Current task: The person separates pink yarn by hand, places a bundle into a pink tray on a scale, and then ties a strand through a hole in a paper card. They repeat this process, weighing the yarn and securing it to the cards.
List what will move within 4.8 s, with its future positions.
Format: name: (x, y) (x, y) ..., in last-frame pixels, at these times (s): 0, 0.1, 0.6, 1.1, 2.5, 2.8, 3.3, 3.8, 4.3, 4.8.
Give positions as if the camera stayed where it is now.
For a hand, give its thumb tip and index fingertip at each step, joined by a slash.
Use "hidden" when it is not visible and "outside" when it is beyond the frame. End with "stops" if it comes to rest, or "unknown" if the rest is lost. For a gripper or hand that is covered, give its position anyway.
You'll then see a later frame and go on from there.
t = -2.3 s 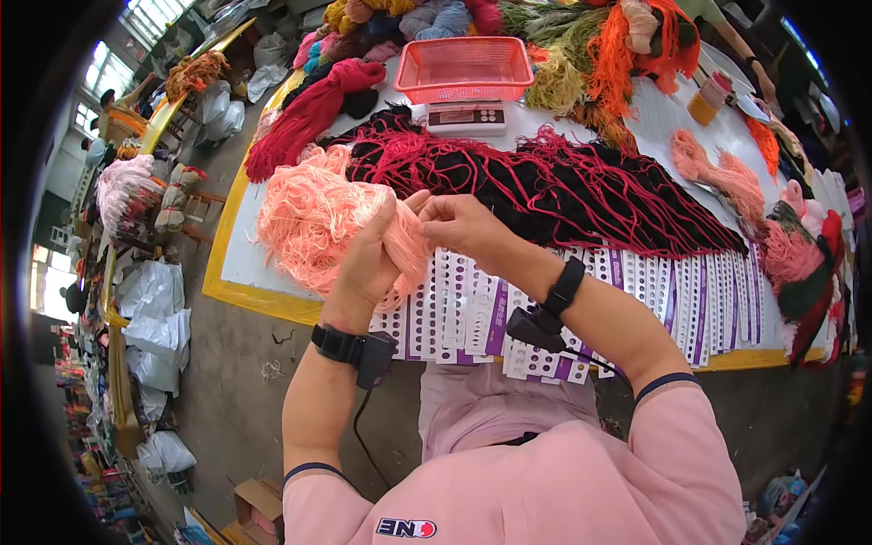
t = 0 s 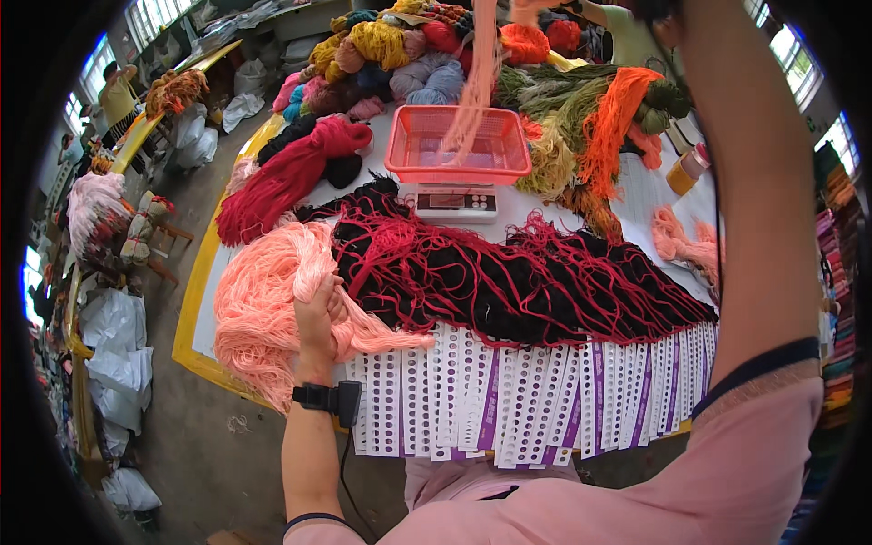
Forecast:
large pink yarn skein: (272, 297) (271, 299) (273, 295) (275, 296) (315, 322) (317, 323) stops
thin pink yarn bundle: (477, 82) (476, 92) (481, 150) (478, 149) (626, 315) (627, 315) (627, 318) (618, 324) stops
left hand: (328, 277)/(338, 280) (327, 277)/(336, 280) (327, 274)/(336, 279) (326, 275)/(337, 279) (441, 330)/(436, 333) (439, 337)/(438, 333) (443, 338)/(443, 336) (433, 341)/(428, 345) (430, 334)/(430, 336) (426, 335)/(424, 337)

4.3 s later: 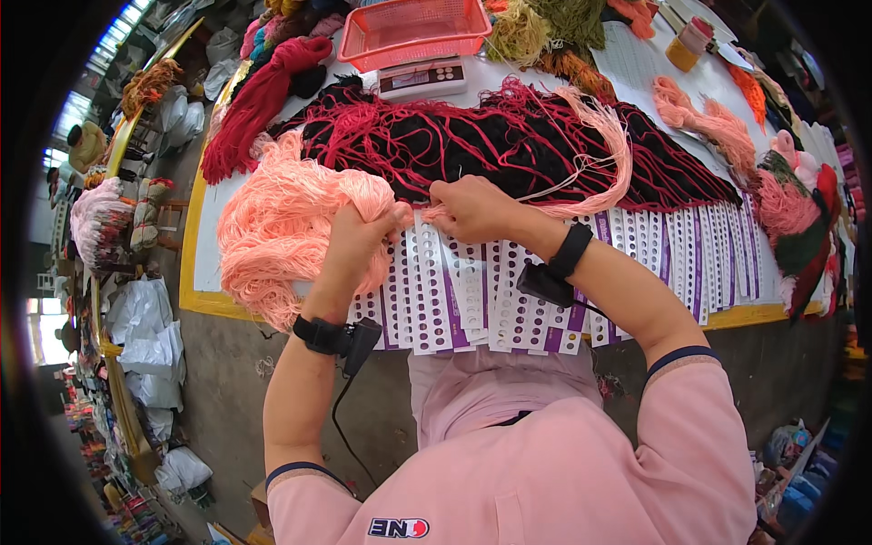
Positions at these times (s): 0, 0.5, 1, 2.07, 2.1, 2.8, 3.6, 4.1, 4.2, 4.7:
thin pink yarn bundle: (619, 188) (616, 188) (618, 186) (535, 178) (523, 181) (372, 210) (366, 221) hidden hidden hidden
left hand: (401, 210)/(403, 213) (397, 212)/(396, 214) (406, 210)/(404, 210) (367, 218)/(377, 201) (349, 215)/(360, 199) (390, 207)/(396, 198) (341, 215)/(347, 204) (349, 166)/(397, 160) (348, 168)/(394, 163) (362, 210)/(373, 186)
right hand: (432, 221)/(438, 207) (441, 225)/(438, 209) (439, 222)/(442, 207) (419, 222)/(435, 206) (422, 221)/(438, 203) (426, 225)/(429, 210) (431, 229)/(426, 202) (383, 200)/(380, 202) (376, 204)/(376, 208) (397, 201)/(399, 203)

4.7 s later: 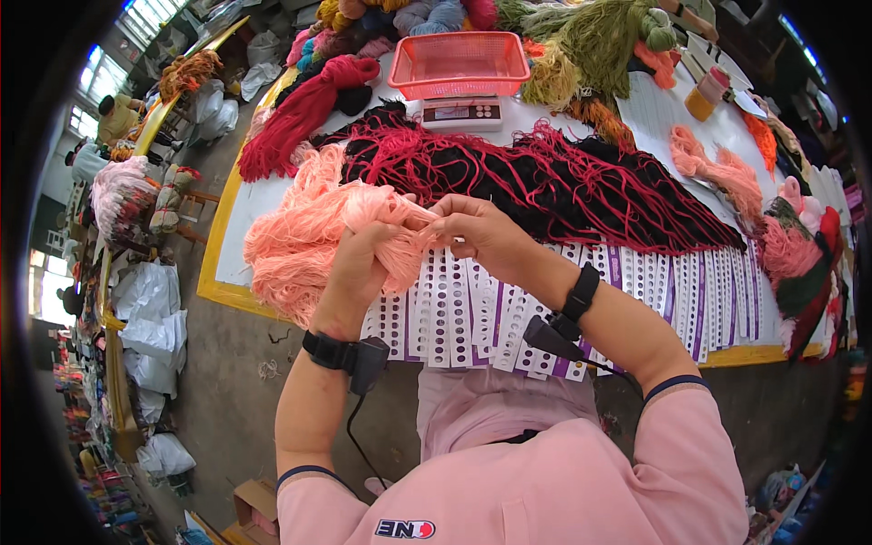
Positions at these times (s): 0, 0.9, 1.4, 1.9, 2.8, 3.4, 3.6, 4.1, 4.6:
large pink yarn skein: (320, 229) (286, 247) (285, 211) (284, 204) (291, 199) (289, 199) (286, 206) (306, 226) (306, 234)
thin pink yarn bundle: (425, 225) (547, 174) (462, 75) (463, 69) (464, 62) (461, 62) (458, 62) (471, 132) (471, 146)
left hand: (401, 227)/(413, 206) (108, 257)/(107, 261) (364, 182)/(365, 188) (362, 188)/(371, 191) (365, 188)/(373, 190) (366, 189)/(373, 190) (366, 185)/(374, 186) (381, 193)/(412, 188) (382, 217)/(422, 212)
right hand: (435, 223)/(436, 225) (684, 147)/(687, 159) unknown

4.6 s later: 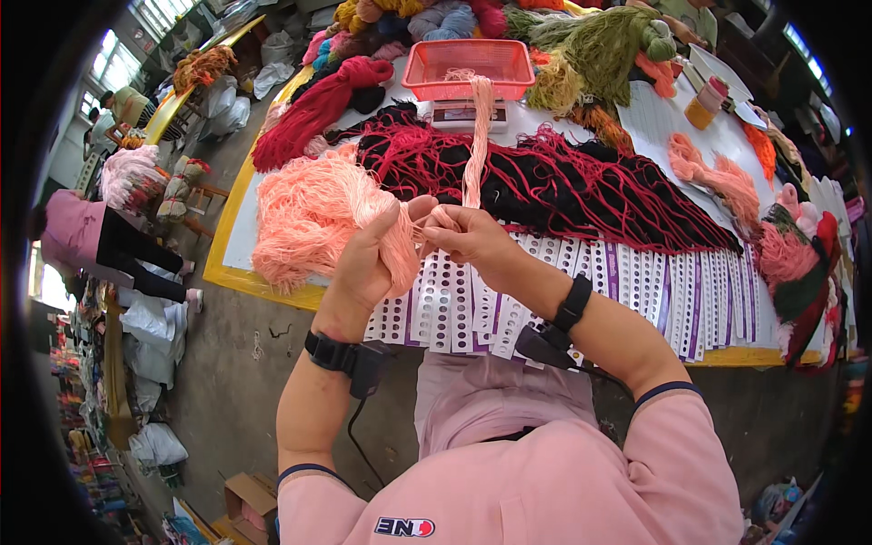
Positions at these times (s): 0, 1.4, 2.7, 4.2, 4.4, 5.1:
large pink yarn skein: (320, 214) (334, 221) (353, 222) stops
thin pink yarn bundle: (478, 140) (447, 175) (632, 226) (621, 241) stops
left hand: (393, 202)/(431, 201) (328, 198)/(345, 185) (465, 240)/(464, 234) (457, 228)/(458, 226) (455, 224)/(462, 220) (473, 255)/(483, 236)
right hand: (422, 232)/(445, 238) (568, 111)/(585, 125) (486, 222)/(493, 227) (481, 242)/(487, 231) (480, 242)/(485, 231) (485, 230)/(491, 228)

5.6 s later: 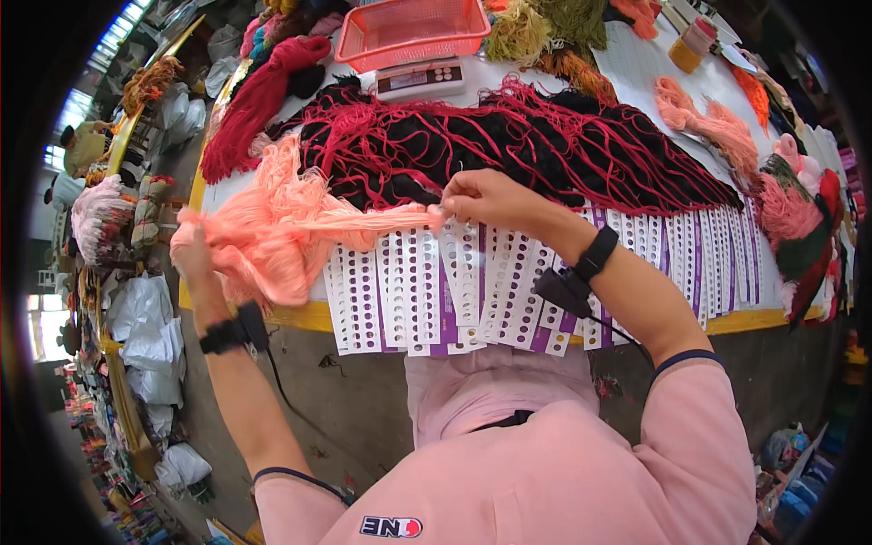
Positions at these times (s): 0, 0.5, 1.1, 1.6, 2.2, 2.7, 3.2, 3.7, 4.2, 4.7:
large pink yarn skein: (266, 234) (309, 214) (299, 209) (311, 191) (302, 205) (297, 226) (282, 224) (290, 222) (283, 195) (279, 196)
thin pink yarn bundle: (361, 222) (424, 215) (363, 182) hidden hidden hidden hidden hidden hidden hidden
thin pink yarn bundle: hidden hidden hidden hidden (419, 198) (406, 210) (524, 132) (629, 100) (546, 5) hidden
left hand: (203, 221)/(205, 216) (425, 210)/(435, 208) (288, 141)/(299, 133) (400, 153)/(433, 148) (409, 201)/(407, 161) (307, 204)/(311, 195) (148, 232)/(152, 232) (160, 228)/(169, 220) (327, 150)/(343, 152) (325, 161)/(339, 159)
right hand: (447, 213)/(458, 212) (457, 221)/(459, 207) (456, 223)/(457, 204) (422, 188)/(421, 194) (428, 200)/(430, 197) (445, 198)/(446, 207) (692, 104)/(689, 113) (797, 104)/(797, 109) unknown

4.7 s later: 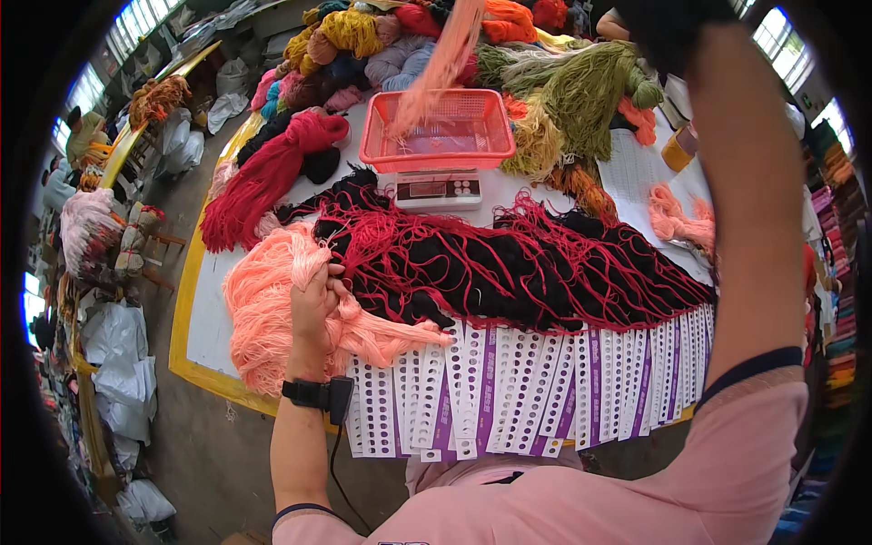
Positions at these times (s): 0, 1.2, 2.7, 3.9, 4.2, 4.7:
large pink yarn skein: (275, 300) (273, 301) (342, 327) stops
thin pink yarn bundle: hidden (432, 135) (633, 328) (610, 320) stops
left hand: (323, 268)/(336, 267) (321, 267)/(334, 269) (467, 340)/(462, 345) (457, 335)/(453, 339) stops

